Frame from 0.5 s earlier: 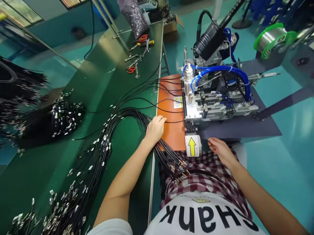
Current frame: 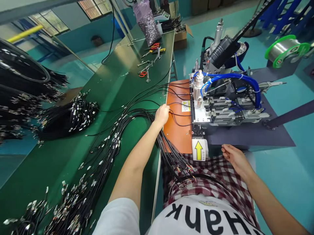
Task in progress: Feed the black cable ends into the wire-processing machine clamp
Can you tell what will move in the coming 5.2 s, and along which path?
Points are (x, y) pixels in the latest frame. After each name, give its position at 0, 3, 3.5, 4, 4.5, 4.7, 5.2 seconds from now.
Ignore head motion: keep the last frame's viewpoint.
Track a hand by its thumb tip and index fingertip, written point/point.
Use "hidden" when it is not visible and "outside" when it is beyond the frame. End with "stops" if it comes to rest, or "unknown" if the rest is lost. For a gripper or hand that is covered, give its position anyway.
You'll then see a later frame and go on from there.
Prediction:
black cable: (168, 112) hidden (176, 112) stops
black cable: hidden (162, 146) (174, 142) (180, 140) (187, 138) stops
left hand: (168, 110)/(170, 111) (168, 148)/(171, 147) (185, 145)/(182, 146) (194, 138)/(196, 139) (201, 137)/(202, 139) (202, 140)/(202, 141) (201, 140)/(201, 141)

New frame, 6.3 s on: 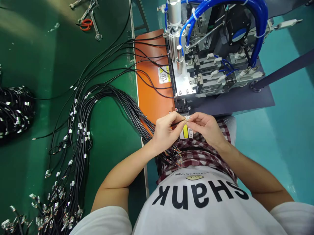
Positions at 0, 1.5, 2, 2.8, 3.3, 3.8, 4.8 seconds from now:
black cable: (168, 124) (170, 119) (167, 120) (166, 119) (166, 119) (166, 119) (167, 110)
left hand: (186, 123)/(183, 124) (189, 116)/(184, 118) (188, 119)/(184, 120) (186, 119)/(181, 119) (184, 117)/(181, 119) (185, 118)/(181, 119) (179, 108)/(183, 106)
right hand: (187, 125)/(189, 123) (189, 123)/(190, 125) (187, 121)/(188, 124) (186, 121)/(187, 123) (186, 120)/(186, 120) (185, 118)/(186, 119) (191, 104)/(192, 107)

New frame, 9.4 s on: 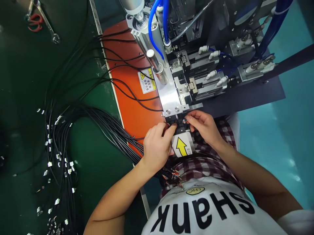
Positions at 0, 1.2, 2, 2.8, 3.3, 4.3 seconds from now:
black cable: (157, 133) (154, 136) (138, 124) (115, 108) (115, 108) hidden
black cable: hidden hidden hidden (70, 32) outside (96, 154)
black cable: hidden hidden hidden hidden outside (111, 146)
left hand: (170, 132)/(175, 126) (155, 147)/(156, 132) (149, 131)/(148, 116) (94, 45)/(100, 51) outside (104, 153)/(121, 151)
right hand: (187, 117)/(187, 119) (186, 119)/(187, 124) (206, 131)/(201, 129) (200, 123)/(202, 119) (197, 120)/(198, 120) (128, 134)/(141, 132)

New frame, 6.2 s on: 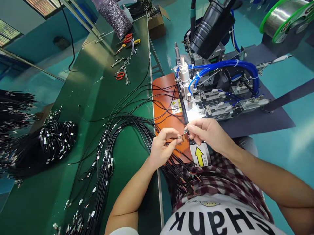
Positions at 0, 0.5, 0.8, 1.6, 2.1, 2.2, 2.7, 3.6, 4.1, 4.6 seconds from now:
black cable: (172, 138) (170, 140) (171, 140) (107, 37) hidden hidden hidden hidden hidden hidden
black cable: (170, 142) (170, 143) (171, 142) (111, 41) hidden hidden hidden hidden hidden hidden
black cable: hidden hidden hidden (152, 87) (152, 87) (152, 87) (145, 78) (140, 87) stops
black cable: hidden hidden hidden hidden hidden hidden hidden hidden (161, 141) (180, 155)
left hand: (180, 141)/(180, 134) (182, 138)/(181, 136) (181, 141)/(183, 131) (110, 27)/(109, 29) (163, 102)/(157, 97) (165, 104)/(159, 97) (151, 76)/(149, 77) (156, 126)/(158, 124) (168, 132)/(171, 128) (191, 157)/(194, 156)
right hand: (186, 126)/(188, 135) (185, 126)/(187, 135) (184, 126)/(189, 136) (223, 130)/(223, 127) (220, 133)/(220, 131) (219, 133)/(220, 131) (218, 133)/(219, 131) (223, 131)/(223, 130) (229, 145)/(228, 142) (212, 159)/(207, 153)

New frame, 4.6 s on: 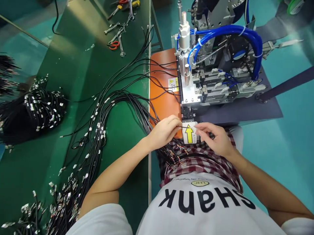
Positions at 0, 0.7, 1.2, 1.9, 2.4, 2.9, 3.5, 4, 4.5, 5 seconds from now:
black cable: (169, 127) (175, 121) stops
left hand: (180, 129)/(183, 129) (189, 121)/(191, 121) (188, 120)/(190, 120) (189, 120)/(189, 116) (187, 115)/(187, 118) (188, 120)/(186, 120) (187, 120)/(186, 120) (189, 120)/(186, 122) (190, 121)/(187, 123) (186, 119)/(188, 119)
right hand: (199, 132)/(195, 128) (199, 120)/(196, 120) (193, 119)/(193, 121) (188, 122)/(189, 123) (188, 122)/(189, 125) (187, 122)/(189, 125) (187, 122)/(188, 125) (191, 120)/(190, 121) (189, 120)/(190, 123) (194, 116)/(195, 120)

